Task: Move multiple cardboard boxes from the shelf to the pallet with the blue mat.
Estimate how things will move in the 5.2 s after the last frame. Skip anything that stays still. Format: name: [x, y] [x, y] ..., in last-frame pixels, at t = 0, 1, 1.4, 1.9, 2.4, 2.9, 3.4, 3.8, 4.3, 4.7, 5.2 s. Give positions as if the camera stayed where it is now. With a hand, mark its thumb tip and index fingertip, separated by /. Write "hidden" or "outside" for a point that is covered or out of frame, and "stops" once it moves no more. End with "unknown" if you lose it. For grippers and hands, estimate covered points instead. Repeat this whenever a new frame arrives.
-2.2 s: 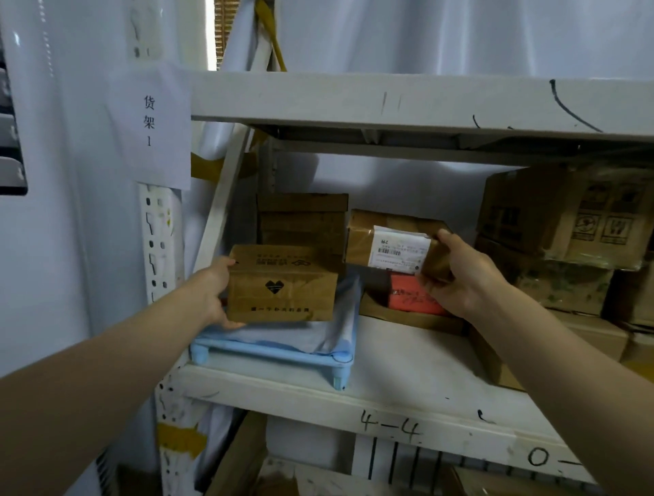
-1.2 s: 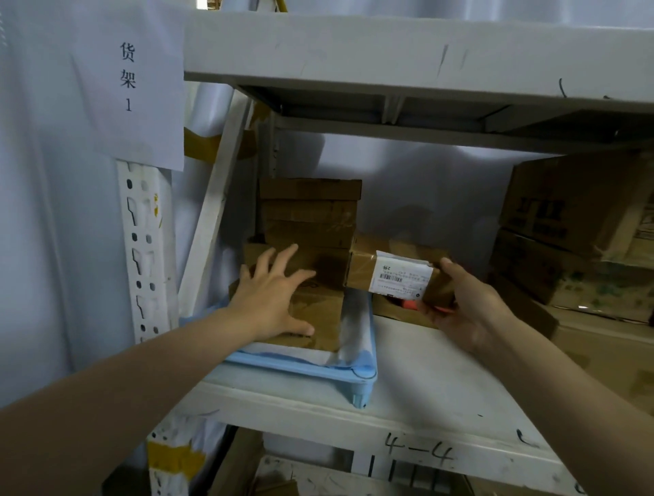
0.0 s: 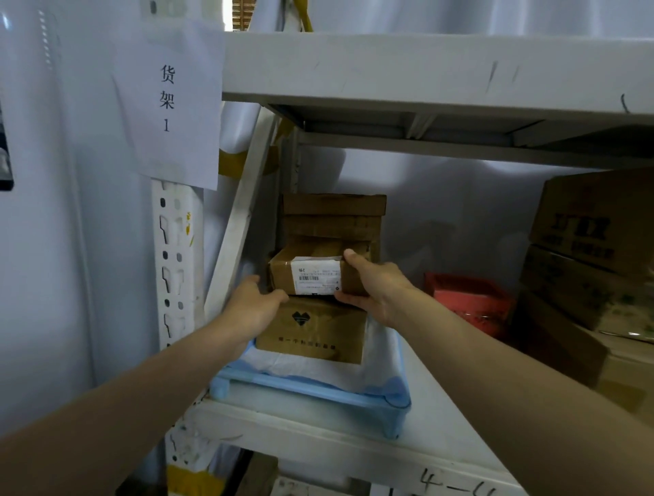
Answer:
red box with black print: [467, 302] [467, 302] [467, 302] [477, 304] [470, 291] [451, 285] [447, 283] [448, 281] [446, 283] [444, 285] [448, 295]
flat cardboard box: [462, 335] [462, 335] [462, 335] [462, 335] [462, 335] [462, 335] [462, 335] [450, 334] [452, 336] [458, 343] [461, 362]
left hand: [288, 289]/[264, 273] [380, 281]/[372, 257] [456, 300]/[433, 305] [460, 284]/[459, 304] [456, 277]/[441, 287] [427, 266]/[423, 281] [423, 263]/[422, 279] [425, 262]/[425, 277] [422, 263]/[420, 278] [421, 267]/[418, 282] [425, 274]/[423, 290]
right hand: [343, 251]/[353, 266] [430, 304]/[428, 314] [513, 321]/[528, 320] [497, 299]/[501, 302] [508, 284]/[498, 291] [496, 335]/[508, 333] [491, 339]/[512, 330] [458, 300]/[470, 315] [448, 322]/[470, 308] [444, 337]/[461, 318] [458, 384]/[481, 339]

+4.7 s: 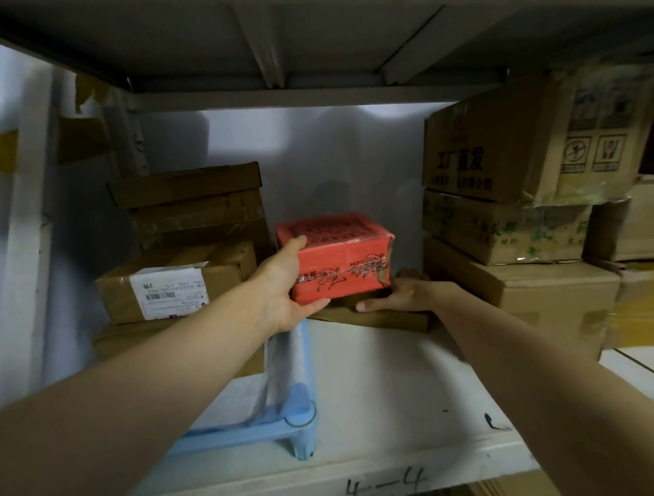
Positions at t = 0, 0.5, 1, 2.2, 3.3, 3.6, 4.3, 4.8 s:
red box with black print: [336, 256] [339, 266] [334, 263] [136, 235] [169, 239] [177, 236] stops
flat cardboard box: [370, 310] [373, 332] [395, 346] [394, 255] [185, 159] [156, 169] [162, 174] [156, 173]
left hand: [310, 239]/[313, 257] [313, 248]/[317, 266] [298, 244]/[301, 261] [39, 178]/[73, 228] [93, 208]/[114, 226] [109, 241]/[116, 229] [119, 244]/[121, 242] [70, 181]/[24, 202]
right hand: [355, 308]/[372, 280] [375, 356]/[392, 298] [396, 370]/[436, 319] [426, 294]/[416, 256] [204, 164]/[229, 167] [181, 166]/[194, 163] [215, 162]/[210, 164] [191, 163]/[243, 117]

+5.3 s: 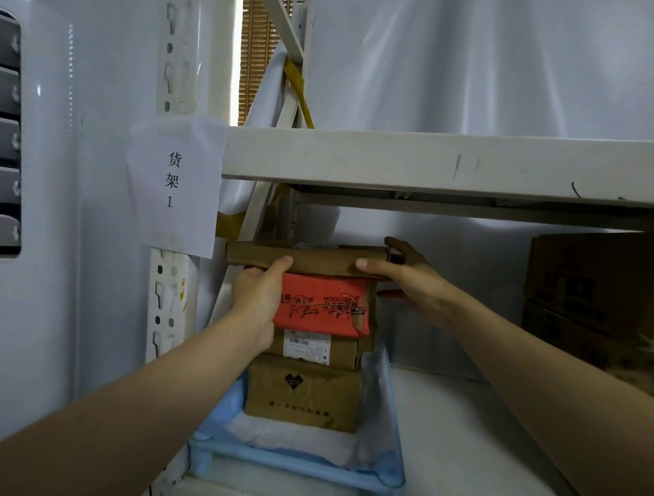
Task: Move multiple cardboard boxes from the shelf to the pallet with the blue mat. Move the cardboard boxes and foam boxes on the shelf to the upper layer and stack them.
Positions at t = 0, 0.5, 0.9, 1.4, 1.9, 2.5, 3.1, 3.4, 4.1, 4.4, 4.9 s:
red box with black print: [320, 305] [324, 304] [322, 303] [355, 307] stops
flat cardboard box: [309, 259] [315, 259] [315, 260] [324, 259] stops
large taped cardboard box with handling symbols: [593, 284] [593, 284] [593, 284] [593, 284] [593, 284] [597, 281] [584, 295] [564, 304] [451, 368] [447, 382] [445, 387]
left hand: [291, 255]/[289, 270] [295, 280]/[292, 275] [284, 281]/[286, 282] [372, 323]/[376, 330] [583, 400]/[583, 407] [635, 298]/[610, 316] [630, 265]/[602, 312] outside/[645, 304] [574, 352]/[544, 387] [541, 354]/[520, 390] [494, 349]/[481, 393]
right hand: [359, 264]/[380, 237] [371, 257]/[386, 243] [375, 261]/[397, 243] [491, 340]/[464, 321] outside [637, 281]/outside outside outside outside outside [590, 340]/outside

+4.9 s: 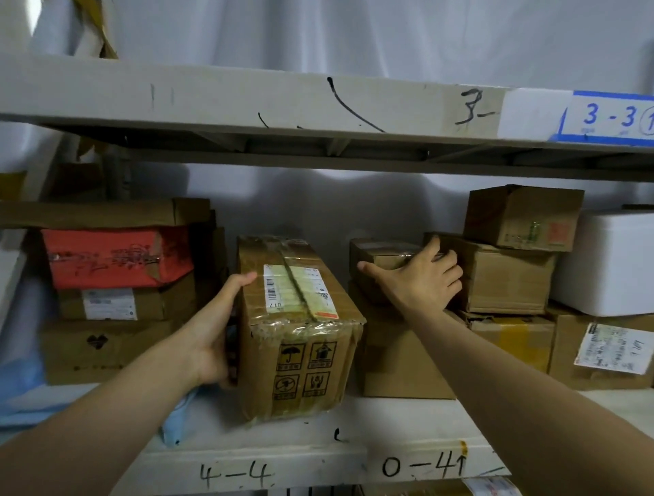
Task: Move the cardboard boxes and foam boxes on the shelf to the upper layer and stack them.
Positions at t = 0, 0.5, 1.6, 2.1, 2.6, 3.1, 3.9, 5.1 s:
large taped cardboard box with handling symbols: [296, 325] [308, 330] [318, 406] outside hidden outside outside [41, 2]
long cardboard box with green print: [388, 268] [390, 267] [415, 302] [362, 303] outside outside outside outside
left hand: [264, 277]/[270, 318] [276, 281]/[281, 317] [264, 383]/[290, 420] unknown
right hand: [362, 262]/[438, 238] [360, 266]/[436, 237] [480, 355]/[516, 295] [484, 387]/[506, 283] unknown

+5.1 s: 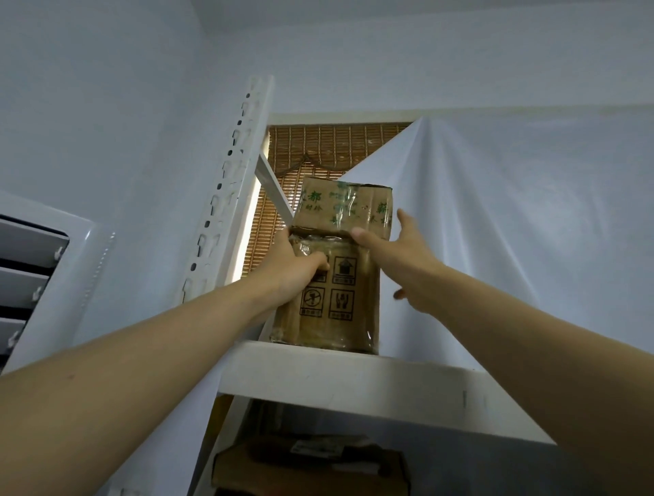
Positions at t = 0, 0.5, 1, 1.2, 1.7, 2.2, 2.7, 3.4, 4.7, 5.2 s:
large taped cardboard box with handling symbols: [329, 291] [314, 295] [317, 296] [327, 293] [316, 277] stops
long cardboard box with green print: [343, 209] [316, 226] stops
left hand: [325, 261]/[306, 232] [312, 260]/[276, 221] [316, 265]/[281, 232] [349, 266]/[299, 238] outside outside outside outside outside outside
right hand: [353, 227]/[395, 209] [346, 255]/[363, 247] [371, 279]/[389, 258] [426, 285]/[438, 258] outside outside outside outside outside outside

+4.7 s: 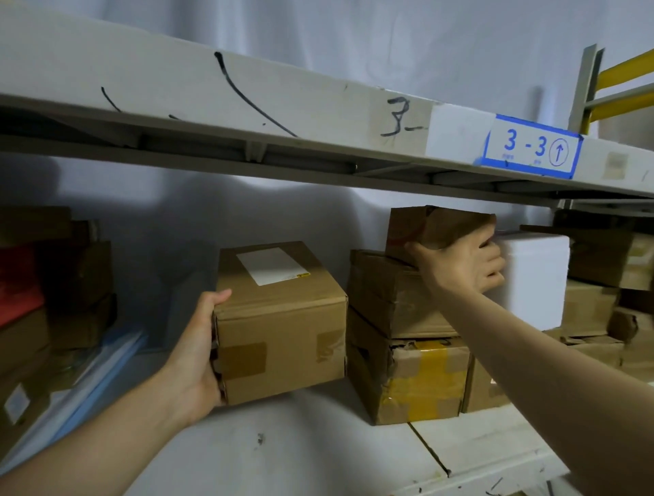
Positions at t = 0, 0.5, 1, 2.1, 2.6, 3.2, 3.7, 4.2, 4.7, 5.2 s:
plain cardboard box with blank white label: [281, 322] [271, 321] [260, 373] hidden hidden outside outside outside outside outside
small cardboard box with red stripe: [439, 237] [395, 229] [359, 241] hidden outside outside outside outside outside outside
left hand: [235, 291]/[253, 315] [228, 293]/[248, 316] [181, 335]/[202, 358] unknown
right hand: [408, 239]/[495, 222] [368, 239]/[448, 204] [374, 271]/[436, 219] unknown

